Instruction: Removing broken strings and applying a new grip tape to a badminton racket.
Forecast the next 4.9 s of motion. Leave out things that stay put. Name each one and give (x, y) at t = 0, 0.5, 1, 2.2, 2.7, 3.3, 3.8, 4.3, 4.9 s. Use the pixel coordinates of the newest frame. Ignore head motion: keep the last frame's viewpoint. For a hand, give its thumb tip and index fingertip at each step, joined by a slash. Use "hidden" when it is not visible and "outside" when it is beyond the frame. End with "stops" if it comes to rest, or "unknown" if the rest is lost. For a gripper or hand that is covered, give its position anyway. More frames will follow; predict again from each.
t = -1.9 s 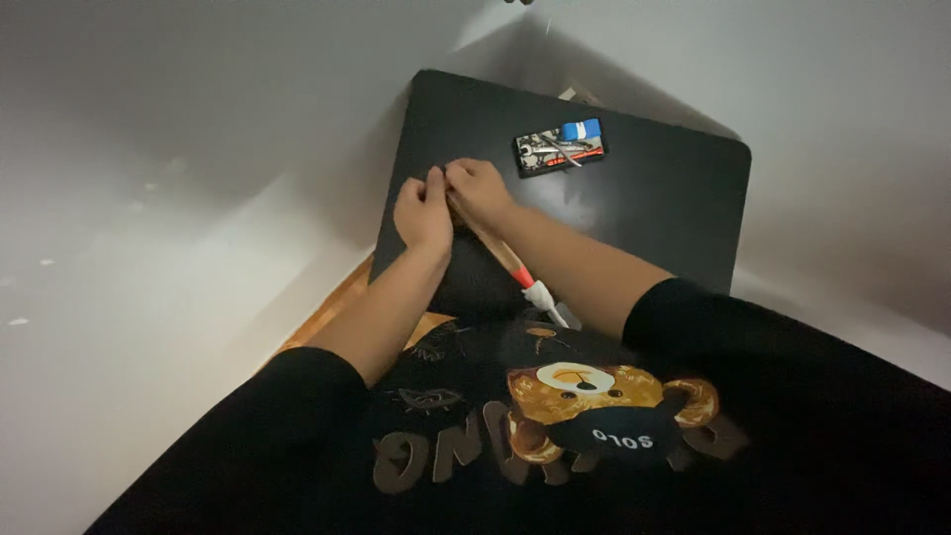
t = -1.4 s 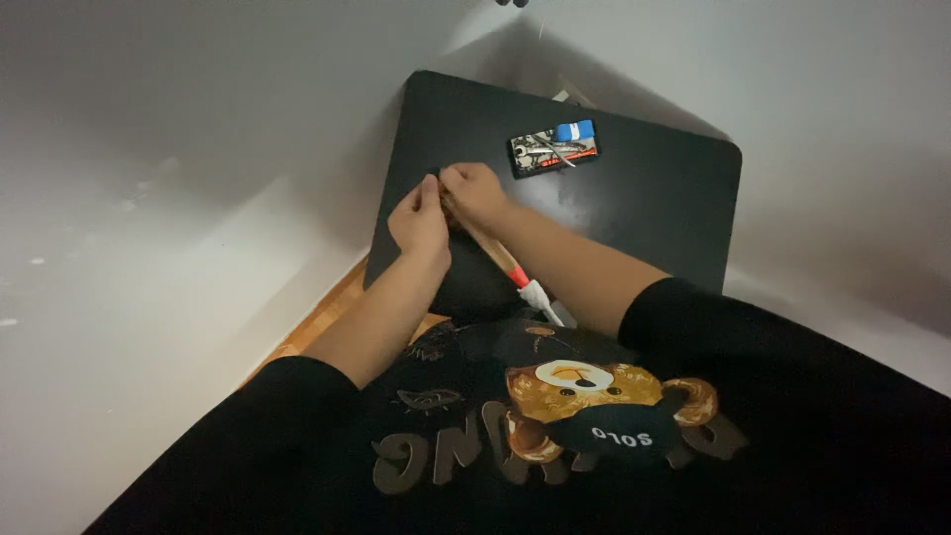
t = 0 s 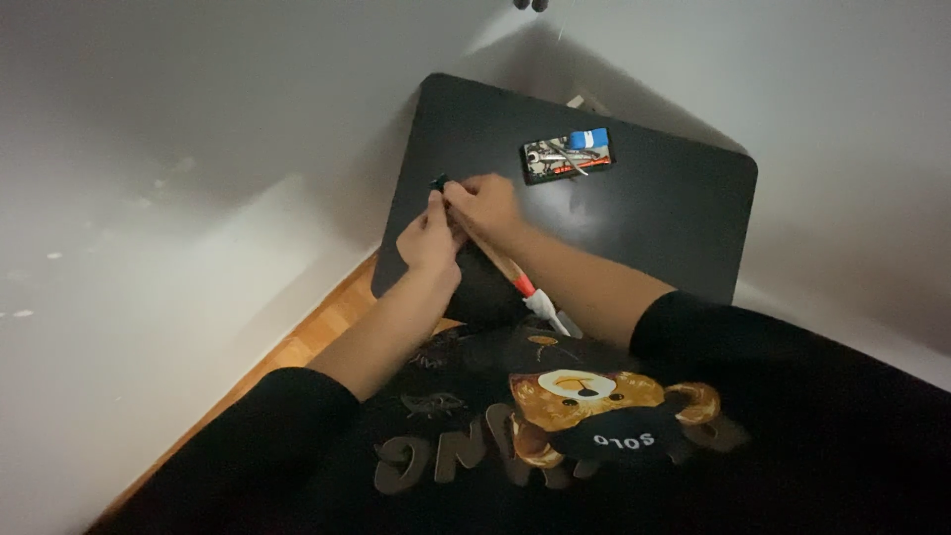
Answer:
black ribbed racket grip: (441, 190) (443, 188) (447, 188) (437, 189) (432, 186) (428, 195) (423, 198) (420, 193) (431, 191)
right hand: (449, 186)/(455, 197) (454, 189)/(463, 199) (456, 192)/(461, 204) (441, 189)/(449, 206) (435, 164)/(420, 181) (429, 184)/(418, 201) (423, 189)/(416, 201) (427, 191)/(419, 195) (441, 195)/(431, 197)

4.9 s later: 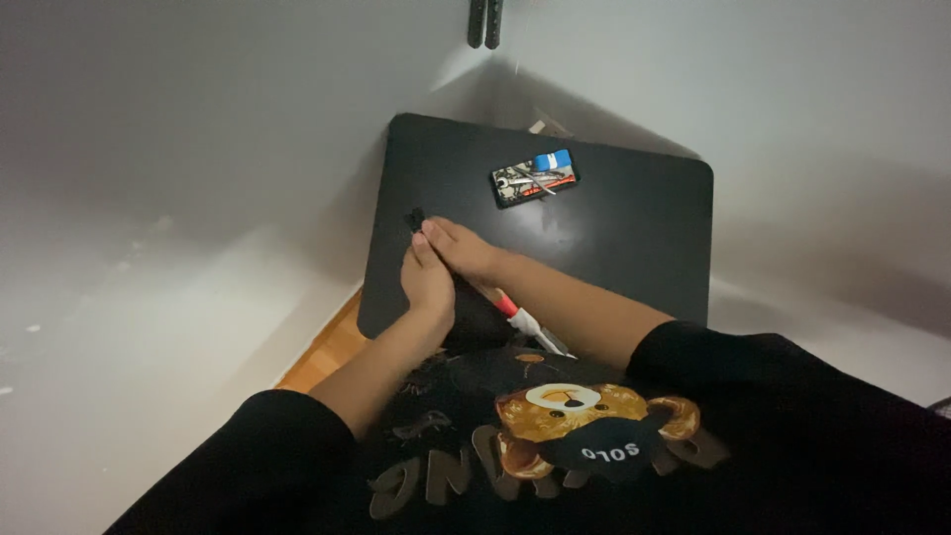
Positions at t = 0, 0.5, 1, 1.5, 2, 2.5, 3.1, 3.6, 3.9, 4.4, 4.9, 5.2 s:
black ribbed racket grip: (418, 223) (427, 225) (437, 224) (437, 221) (445, 223) (447, 222) (456, 219) (457, 220) (464, 221) (464, 223) (465, 225) (466, 231)
left hand: (417, 233)/(432, 236) (432, 237)/(439, 237) (433, 242)/(448, 246) (442, 236)/(450, 244) (456, 239)/(462, 255) (455, 239)/(461, 246) (473, 246)/(469, 258) (472, 244)/(478, 249) (483, 251)/(487, 259) (486, 251)/(489, 261) (487, 256)/(492, 270) (494, 266)/(495, 277)
right hand: (427, 226)/(418, 228) (441, 228)/(429, 232) (448, 217)/(441, 235) (452, 224)/(441, 233) (465, 230)/(460, 246) (463, 221)/(452, 238) (478, 233)/(473, 252) (477, 228)/(472, 240) (491, 239)/(483, 251) (485, 238)/(490, 253) (497, 242)/(490, 250) (496, 254)/(495, 265)

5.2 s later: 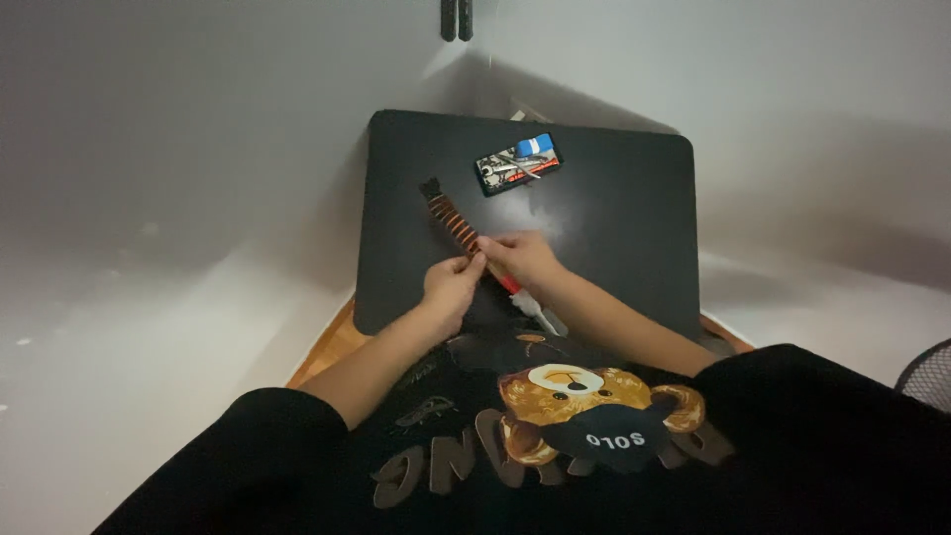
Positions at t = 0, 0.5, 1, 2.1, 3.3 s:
badminton racket: (511, 287) (512, 285) (508, 283) (519, 284) (543, 272)
black ribbed racket grip: (452, 220) (451, 220) (452, 220) (454, 220) (423, 240)
left hand: (481, 254)/(484, 265) (478, 254)/(483, 263) (482, 257)/(487, 270) (484, 257)/(483, 262) (461, 266)/(470, 267)
right hand: (483, 241)/(483, 253) (484, 234)/(482, 246) (494, 245)/(490, 257) (493, 256)/(498, 265) (468, 254)/(472, 260)

